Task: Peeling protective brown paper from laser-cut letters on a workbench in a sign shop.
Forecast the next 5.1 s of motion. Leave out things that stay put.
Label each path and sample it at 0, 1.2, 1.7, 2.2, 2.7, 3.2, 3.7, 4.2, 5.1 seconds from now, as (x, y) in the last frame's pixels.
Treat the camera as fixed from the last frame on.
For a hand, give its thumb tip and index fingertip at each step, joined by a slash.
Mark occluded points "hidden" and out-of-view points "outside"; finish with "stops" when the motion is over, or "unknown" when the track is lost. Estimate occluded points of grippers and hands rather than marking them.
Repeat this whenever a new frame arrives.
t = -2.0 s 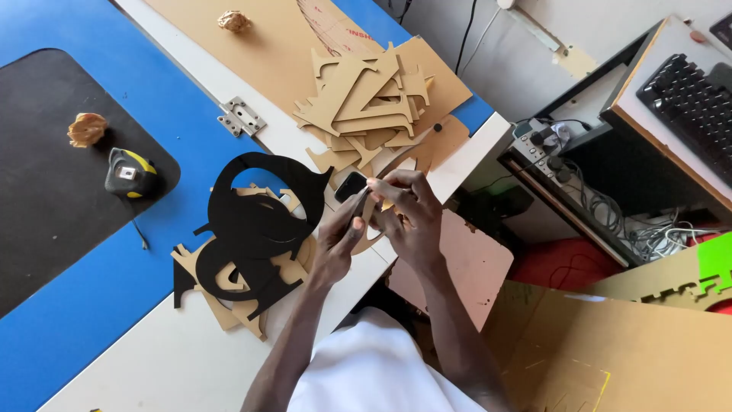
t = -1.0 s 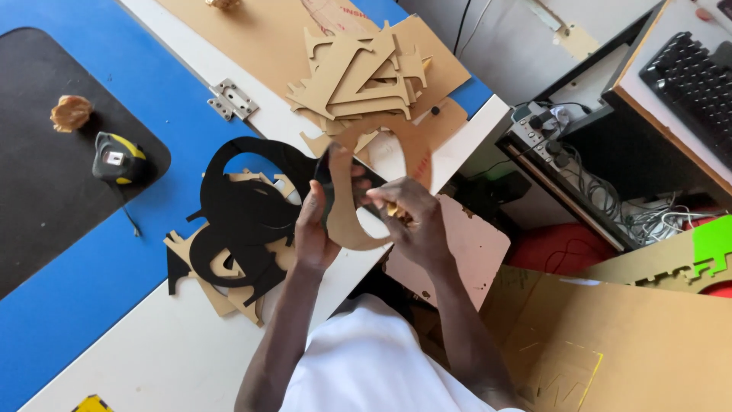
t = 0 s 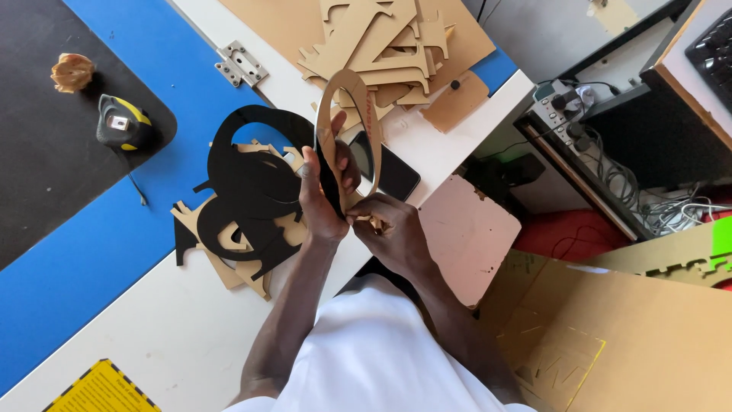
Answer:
laser-cut letter O: (348, 144) (346, 145) (352, 157) (373, 154) (406, 169) (322, 133) (355, 159) (383, 165) (393, 163)
crumpled wad of brown backing paper: (371, 222) (367, 226) (367, 215) (376, 207) (386, 199) (423, 208) (413, 209) (391, 178) (410, 169)
left hand: (304, 151)/(340, 115) (317, 160)/(343, 120) (354, 185)/(351, 124) (392, 204)/(380, 140) (345, 161)/(353, 184) (265, 127)/(287, 136) (297, 150)/(319, 147) (359, 181)/(373, 167) (370, 187)/(380, 163)
right hand: (358, 216)/(347, 214) (357, 220)/(352, 220) (357, 217)/(354, 217) (356, 192)/(361, 201) (360, 194)/(369, 204) (421, 204)/(420, 197) (418, 193)/(403, 181) (376, 159)/(377, 159) (397, 173)/(395, 170)

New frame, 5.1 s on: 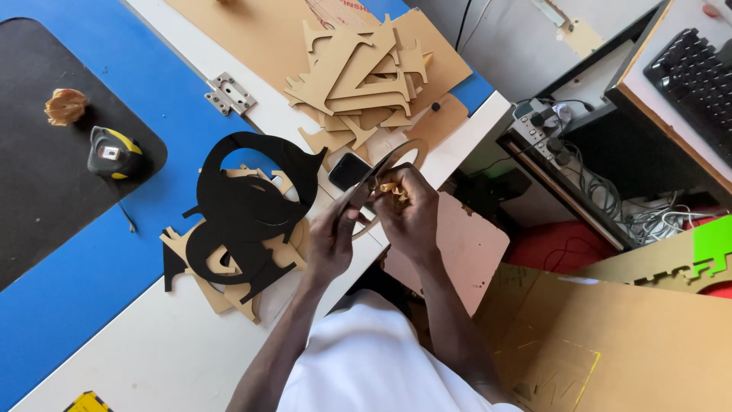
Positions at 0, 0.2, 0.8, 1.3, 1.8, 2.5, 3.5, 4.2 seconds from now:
laser-cut letter O: (376, 185) (379, 197) (359, 196) (381, 186) (395, 215) (381, 185) (402, 209) (407, 195)
crumpled wad of brown backing paper: (392, 191) (401, 191) (429, 201) (394, 202) (427, 205) (412, 206) (430, 207) (428, 213)
left hand: (355, 209)/(363, 187) (346, 203)/(359, 190) (318, 196)/(332, 210) (371, 215)/(366, 170) (363, 207)/(380, 183) (377, 205)/(386, 177) (359, 203)/(380, 205) (344, 211)/(369, 189)
right hand: (380, 195)/(378, 193) (385, 199)/(384, 201) (412, 190)/(411, 193) (377, 191)/(385, 200) (440, 182)/(431, 174) (384, 189)/(388, 190) (404, 199)/(411, 182) (405, 201)/(415, 202)

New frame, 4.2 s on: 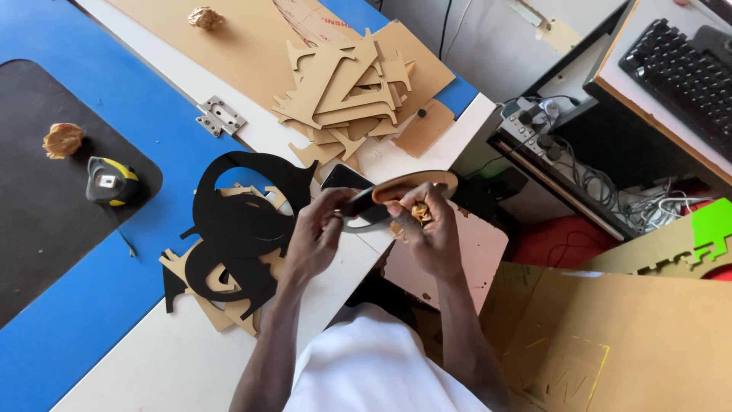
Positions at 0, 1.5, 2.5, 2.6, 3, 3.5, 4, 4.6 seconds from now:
laser-cut letter O: (395, 199) (359, 192) (248, 224) stops
laser-cut serif letter I: (313, 86) (313, 86) (313, 86) (313, 86) (313, 86) (319, 81) (345, 164) (355, 205)
crumpled wad of brown backing paper: (416, 215) (426, 215) (394, 232) (368, 231) (367, 232) (366, 233) (384, 195) (422, 208)
left hand: (335, 219)/(357, 196) (306, 191)/(318, 179) (244, 221)/(217, 200) (305, 227)/(303, 188) (341, 171)/(322, 142) (323, 112)/(306, 80) (324, 187)/(344, 156) (364, 188)/(379, 198)
right hand: (392, 206)/(402, 205) (418, 188)/(416, 186) (421, 180)/(398, 185) (385, 178)/(371, 174) (366, 190)/(359, 200) (374, 182)/(370, 211) (377, 154)/(381, 140) (392, 183)/(396, 178)

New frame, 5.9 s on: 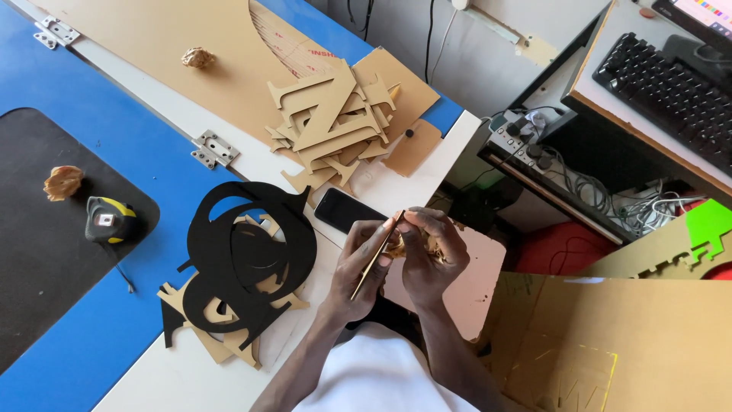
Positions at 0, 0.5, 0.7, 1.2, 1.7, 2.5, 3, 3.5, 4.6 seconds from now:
laser-cut serif letter I: (377, 257) (382, 258) (383, 259) (382, 263) (375, 255) (353, 241) (346, 242) (335, 235) (327, 247)
crumpled wad of brown backing paper: (414, 246) (414, 244) (416, 245) (417, 249) (424, 245) (404, 246) (395, 247) (382, 251) (374, 266)
left hand: (384, 257)/(390, 219) (390, 256)/(394, 221) (391, 258)/(395, 221) (389, 262)/(397, 225) (377, 256)/(387, 217) (351, 239)/(360, 198) (335, 256)/(360, 200) (319, 237)/(357, 206) (279, 220)/(331, 205)
right hand: (405, 220)/(408, 216) (407, 220)/(411, 217) (408, 220)/(412, 217) (402, 222)/(407, 226) (403, 212)/(405, 211) (382, 235)/(377, 234) (368, 228)/(368, 225) (356, 234)/(353, 236) (351, 254)/(351, 258)

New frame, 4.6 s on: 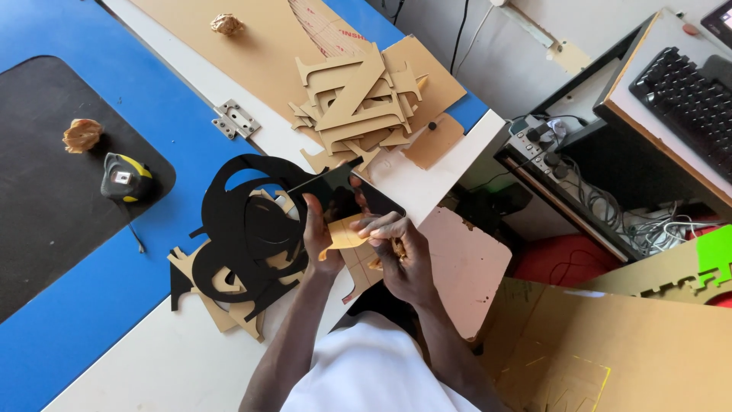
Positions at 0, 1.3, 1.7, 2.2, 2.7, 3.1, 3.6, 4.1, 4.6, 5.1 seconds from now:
laser-cut serif letter I: (347, 227) (261, 217) (267, 213) (299, 182) (299, 180) (298, 179) (302, 175) (315, 178) (316, 177) (325, 179)
crumpled wad of brown backing paper: (392, 251) (494, 233) (360, 270) (361, 275) (357, 276) (356, 276) (359, 279) (358, 268) stops
left hand: (299, 195)/(352, 186) (207, 193)/(238, 169) (199, 199)/(240, 159) (261, 186)/(326, 164) (273, 190)/(300, 148) (261, 190)/(330, 167) (279, 186)/(308, 144) (287, 183)/(349, 169) (297, 177)/(347, 174) (310, 185)/(355, 184)
right hand: (371, 237)/(370, 241) (517, 222)/(518, 205) (335, 245)/(333, 234) (337, 251)/(332, 245) (342, 249)/(335, 250) (346, 250)/(337, 249) (345, 251)/(337, 248) (347, 261)/(346, 261) (349, 250)/(343, 253) (353, 272)/(353, 271)

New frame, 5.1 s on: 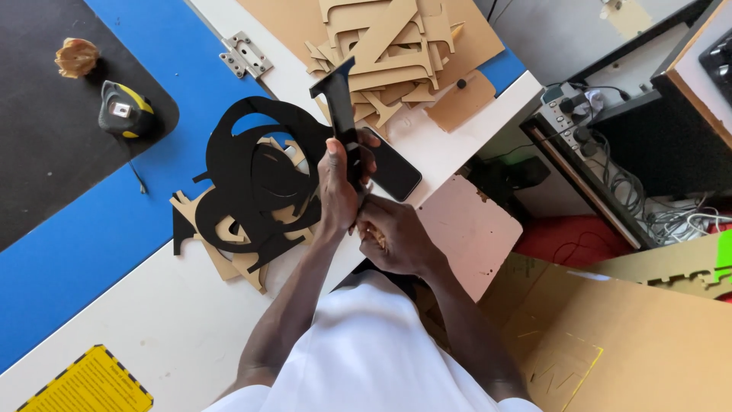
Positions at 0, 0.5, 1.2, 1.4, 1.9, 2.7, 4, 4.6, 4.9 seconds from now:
laser-cut serif letter I: (344, 132) (301, 130) (288, 134) (299, 136) (329, 149) (328, 157) (331, 169) (350, 167) (363, 165)
crumpled wad of brown backing paper: (373, 236) (383, 250) (381, 227) (377, 228) (382, 226) (378, 232) (382, 220) (385, 221) (387, 213)
left hand: (328, 138)/(376, 141) (272, 130)/(315, 98) (259, 137)/(305, 98) (269, 141)/(317, 102) (294, 158)/(374, 151) (301, 170)/(355, 130) (306, 194)/(353, 137) (327, 203)/(386, 167) (344, 203)/(389, 186)
right hand: (365, 235)/(366, 235) (378, 224)/(389, 234) (374, 190)/(381, 188) (367, 189)/(360, 179) (365, 196)/(362, 199) (374, 201)/(366, 197) (375, 201)/(380, 201) (383, 195)/(381, 200) (373, 198)/(386, 200)

